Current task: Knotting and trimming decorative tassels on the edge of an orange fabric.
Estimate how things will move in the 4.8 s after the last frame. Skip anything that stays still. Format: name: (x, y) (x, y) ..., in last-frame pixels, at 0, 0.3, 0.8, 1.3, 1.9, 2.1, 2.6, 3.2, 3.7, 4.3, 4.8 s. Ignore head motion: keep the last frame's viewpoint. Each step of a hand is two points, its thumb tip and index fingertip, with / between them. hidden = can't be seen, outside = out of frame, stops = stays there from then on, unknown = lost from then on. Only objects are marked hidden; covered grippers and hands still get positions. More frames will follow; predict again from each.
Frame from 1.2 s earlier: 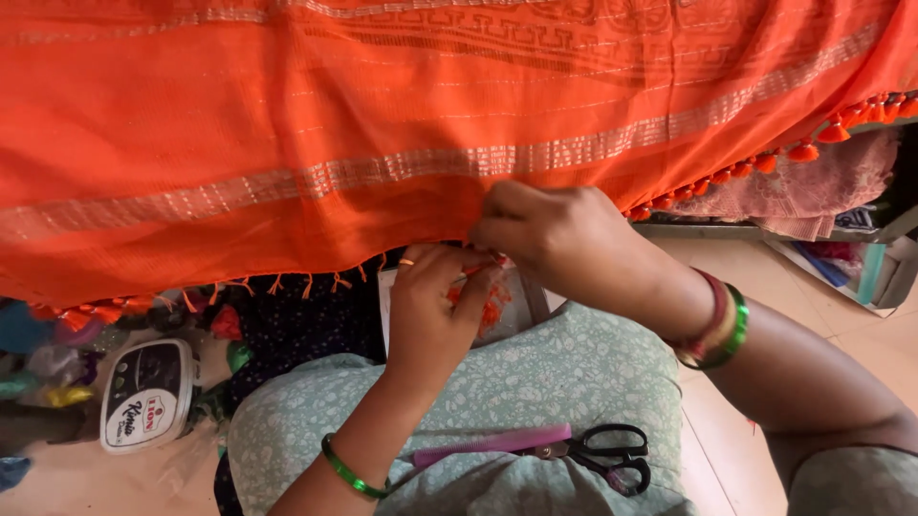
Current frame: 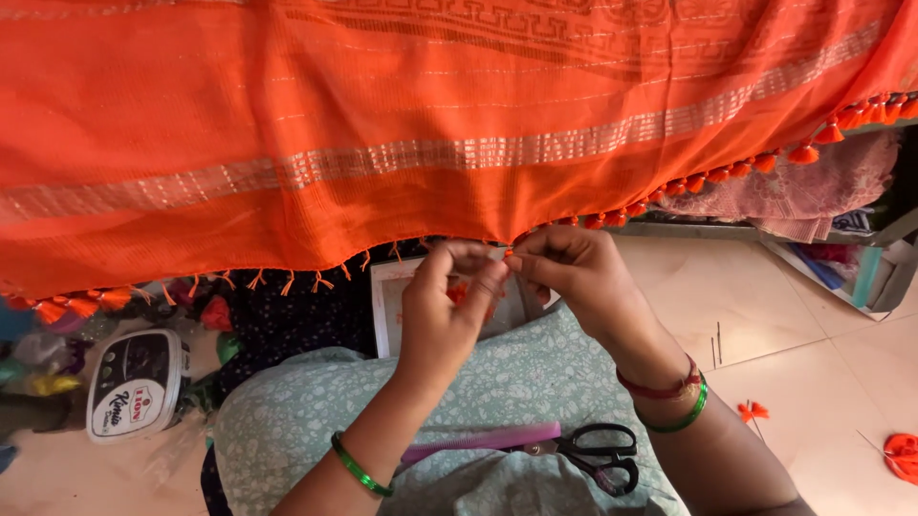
left hand: (502, 268)/(486, 266) (483, 248)/(491, 270) (490, 261)/(479, 259) (513, 286)/(502, 284) (510, 290)/(516, 279) (514, 288)/(513, 282) (500, 272)/(489, 276) (507, 303)/(503, 299) (505, 297)/(498, 278) (506, 256)/(501, 246) (487, 237)/(478, 245)
right hand: (517, 262)/(515, 263) (518, 264)/(517, 264) (513, 263)/(513, 264) (518, 261)/(520, 260) (538, 290)/(533, 283) (533, 279)/(526, 269) (518, 275)/(504, 260) (537, 241)/(531, 241) (524, 275)/(521, 269) (544, 260)/(535, 249) (562, 256)/(534, 247)

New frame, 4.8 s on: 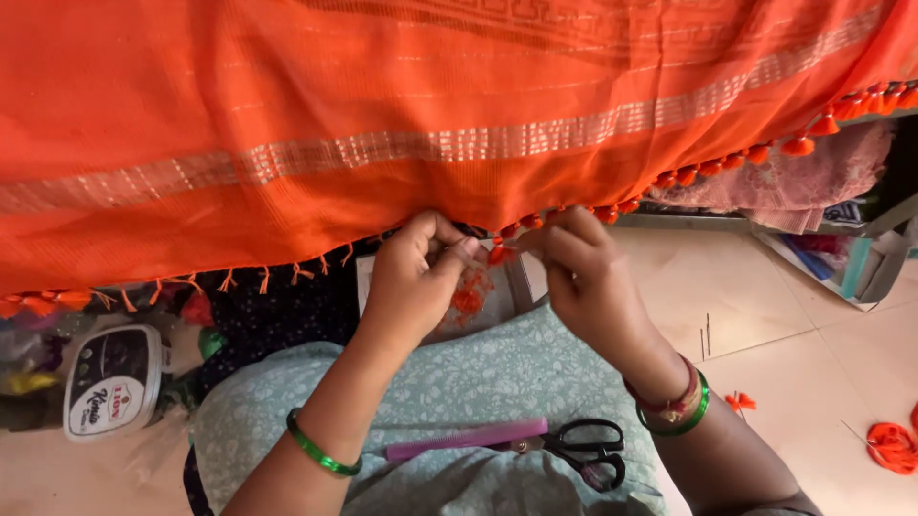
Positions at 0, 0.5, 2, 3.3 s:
orange tassel with tying thread: (499, 252) (510, 214) (508, 257) (502, 259)
left hand: (472, 238)/(463, 247) (505, 235)/(502, 232) (500, 247)/(485, 252) (482, 279)/(479, 282)
right hand: (549, 258)/(520, 248) (539, 254)/(535, 248) (554, 245)/(557, 239) (513, 286)/(511, 277)

